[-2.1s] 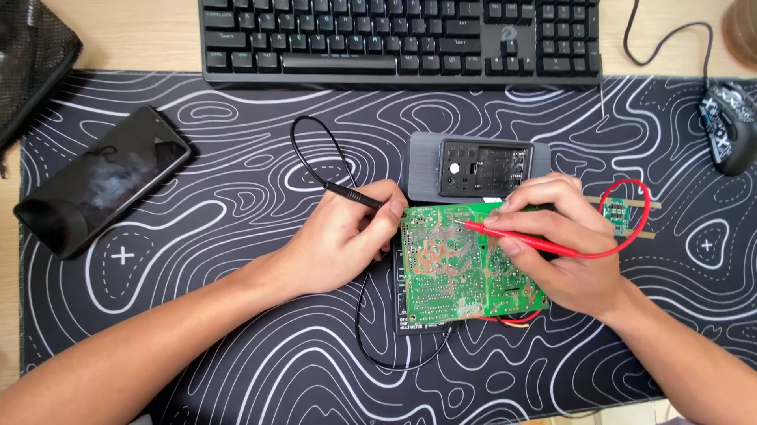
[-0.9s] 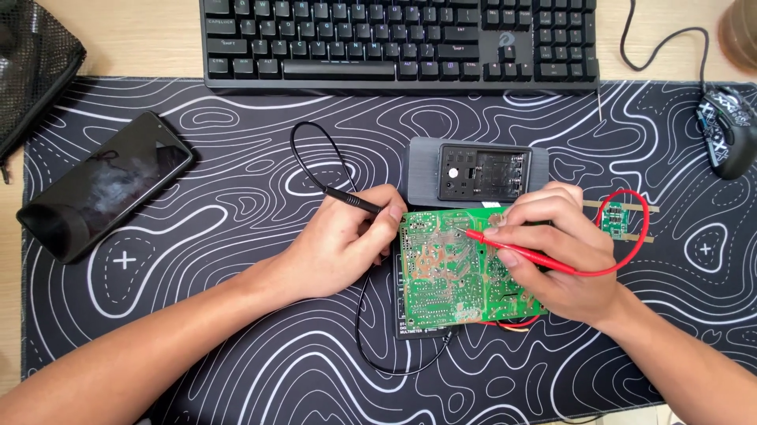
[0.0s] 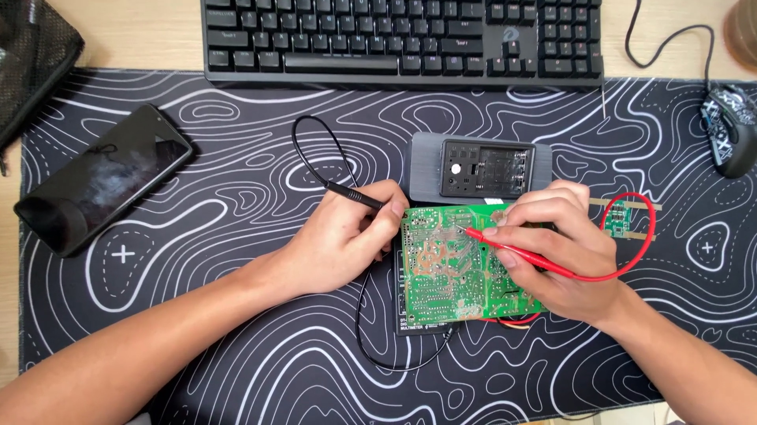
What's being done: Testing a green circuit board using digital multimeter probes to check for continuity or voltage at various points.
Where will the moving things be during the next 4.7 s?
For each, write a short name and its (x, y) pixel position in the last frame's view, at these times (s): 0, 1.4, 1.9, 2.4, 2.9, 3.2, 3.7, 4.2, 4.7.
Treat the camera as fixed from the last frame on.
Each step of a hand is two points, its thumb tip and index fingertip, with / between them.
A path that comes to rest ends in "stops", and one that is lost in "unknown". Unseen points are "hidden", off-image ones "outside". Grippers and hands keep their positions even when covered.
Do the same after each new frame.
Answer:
red multimeter probe: (520, 251) (510, 261) (515, 252) (515, 253) (514, 255) (509, 260) (501, 271) (510, 257) (514, 256)
right hand: (501, 248)/(488, 238) (493, 251)/(482, 245) (498, 246)/(486, 237) (496, 247)/(485, 236) (497, 248)/(483, 236) (493, 249)/(481, 239) (487, 262)/(478, 240) (491, 250)/(479, 238) (500, 249)/(483, 235)

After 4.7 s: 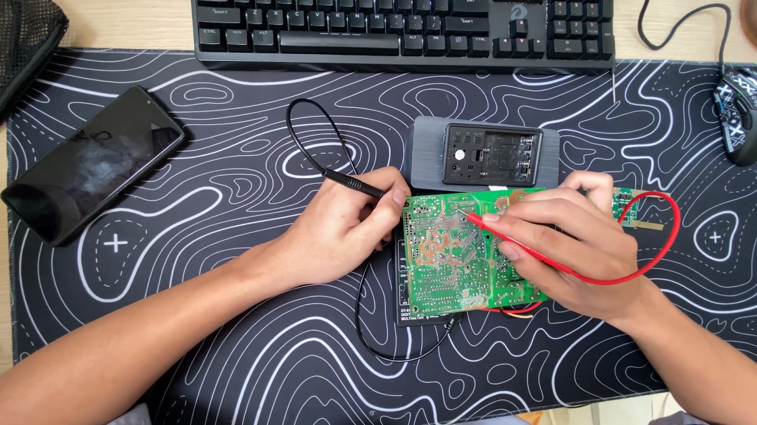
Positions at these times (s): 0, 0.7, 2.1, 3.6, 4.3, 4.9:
red multimeter probe: (519, 246) (507, 271) (528, 255) (530, 255) (529, 257) (526, 264)
right hand: (505, 238)/(488, 224) (488, 248)/(481, 234) (512, 241)/(496, 237) (519, 240)/(502, 238) (515, 243)/(498, 240) (510, 255)/(494, 244)

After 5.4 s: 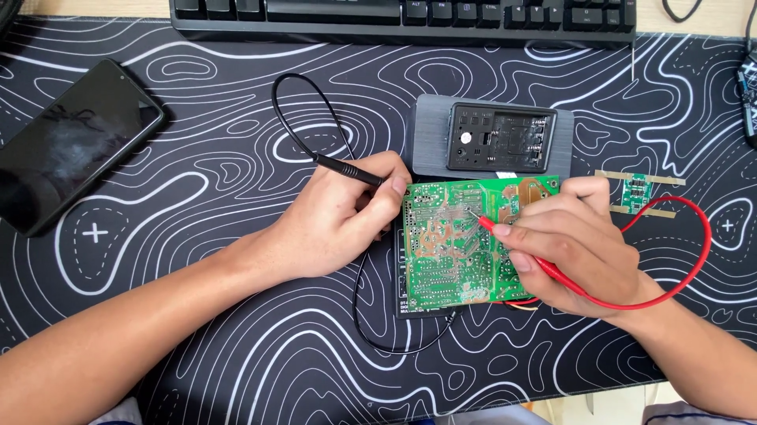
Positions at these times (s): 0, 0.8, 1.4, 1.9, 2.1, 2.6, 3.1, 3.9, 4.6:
red multimeter probe: (532, 257) (531, 257) (534, 253) (537, 250) (536, 245) (530, 207) (545, 212) (534, 213) (547, 187)
right hand: (517, 245)/(500, 236) (514, 252)/(502, 242) (515, 248)/(502, 236) (513, 244)/(501, 233) (513, 242)/(501, 233) (495, 216)/(498, 209) (509, 214)/(505, 208) (490, 220)/(494, 214) (511, 197)/(502, 199)

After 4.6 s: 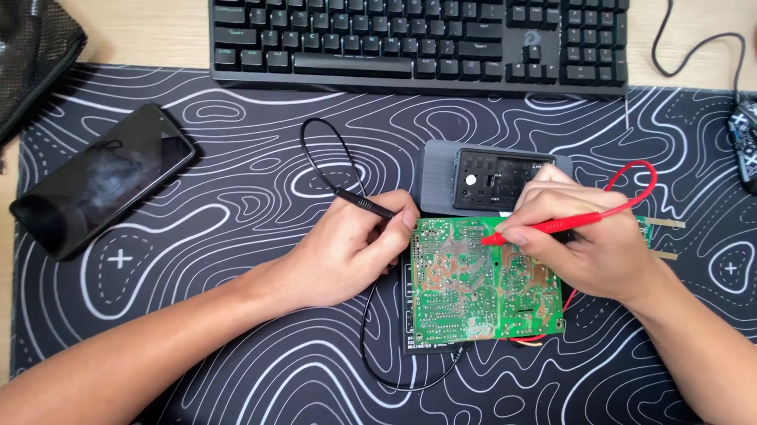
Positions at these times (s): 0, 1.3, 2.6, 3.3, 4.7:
red multimeter probe: (543, 228) (543, 258) (549, 277) (547, 276) (538, 275)
right hand: (509, 236)/(501, 237) (496, 262)/(506, 247) (505, 258)/(499, 254) (502, 256)/(495, 253) (495, 260)/(488, 252)

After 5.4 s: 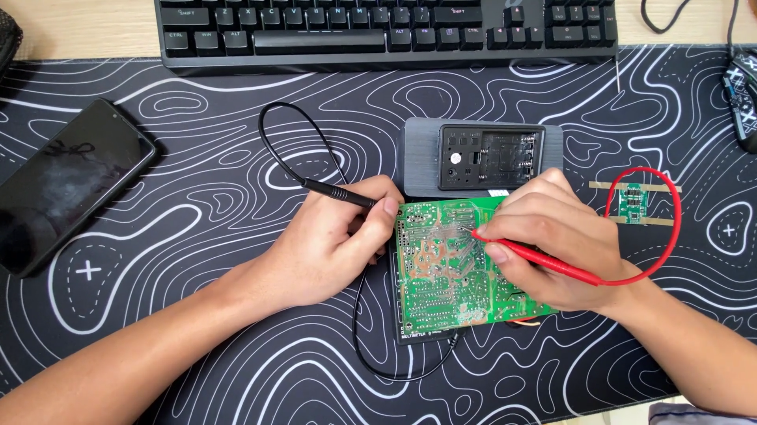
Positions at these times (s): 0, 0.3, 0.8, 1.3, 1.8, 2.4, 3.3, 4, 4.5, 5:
red multimeter probe: (537, 257) (531, 258) (527, 255) (527, 256) (523, 264) (518, 268) (520, 268) (527, 261) (518, 265) (516, 263)
right hand: (492, 242)/(483, 236) (486, 245)/(476, 238) (480, 243)/(469, 230) (478, 244)/(468, 231) (475, 242)/(467, 234) (473, 244)/(464, 237) (478, 244)/(466, 238) (483, 240)/(474, 231) (473, 246)/(460, 237) (475, 243)/(459, 236)

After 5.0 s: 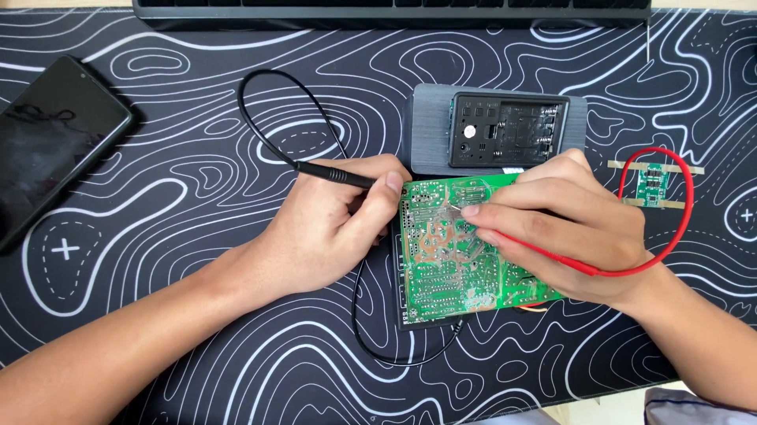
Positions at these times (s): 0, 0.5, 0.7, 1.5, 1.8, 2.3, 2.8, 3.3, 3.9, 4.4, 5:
red multimeter probe: (532, 248) (556, 240) (558, 239) (559, 221) (556, 213) (554, 201) (555, 179) (550, 194) (538, 244) (553, 186) (547, 162)
left hand: (396, 175)/(390, 216) (397, 177)/(390, 217) (399, 178)/(390, 216) (397, 178)/(389, 216) (398, 178)/(390, 216) (398, 180)/(390, 215) (396, 180)/(388, 215) (397, 181)/(389, 216) (396, 181)/(386, 217) (398, 182)/(373, 218) (399, 181)/(382, 220)
right hand: (487, 225)/(470, 216) (505, 222)/(488, 214) (505, 224)/(489, 214) (500, 226)/(517, 206) (506, 221)/(514, 203) (508, 215)/(505, 203) (505, 202)/(510, 190) (517, 205)/(525, 176) (504, 242)/(529, 248) (525, 207)/(524, 186) (519, 183)/(519, 170)

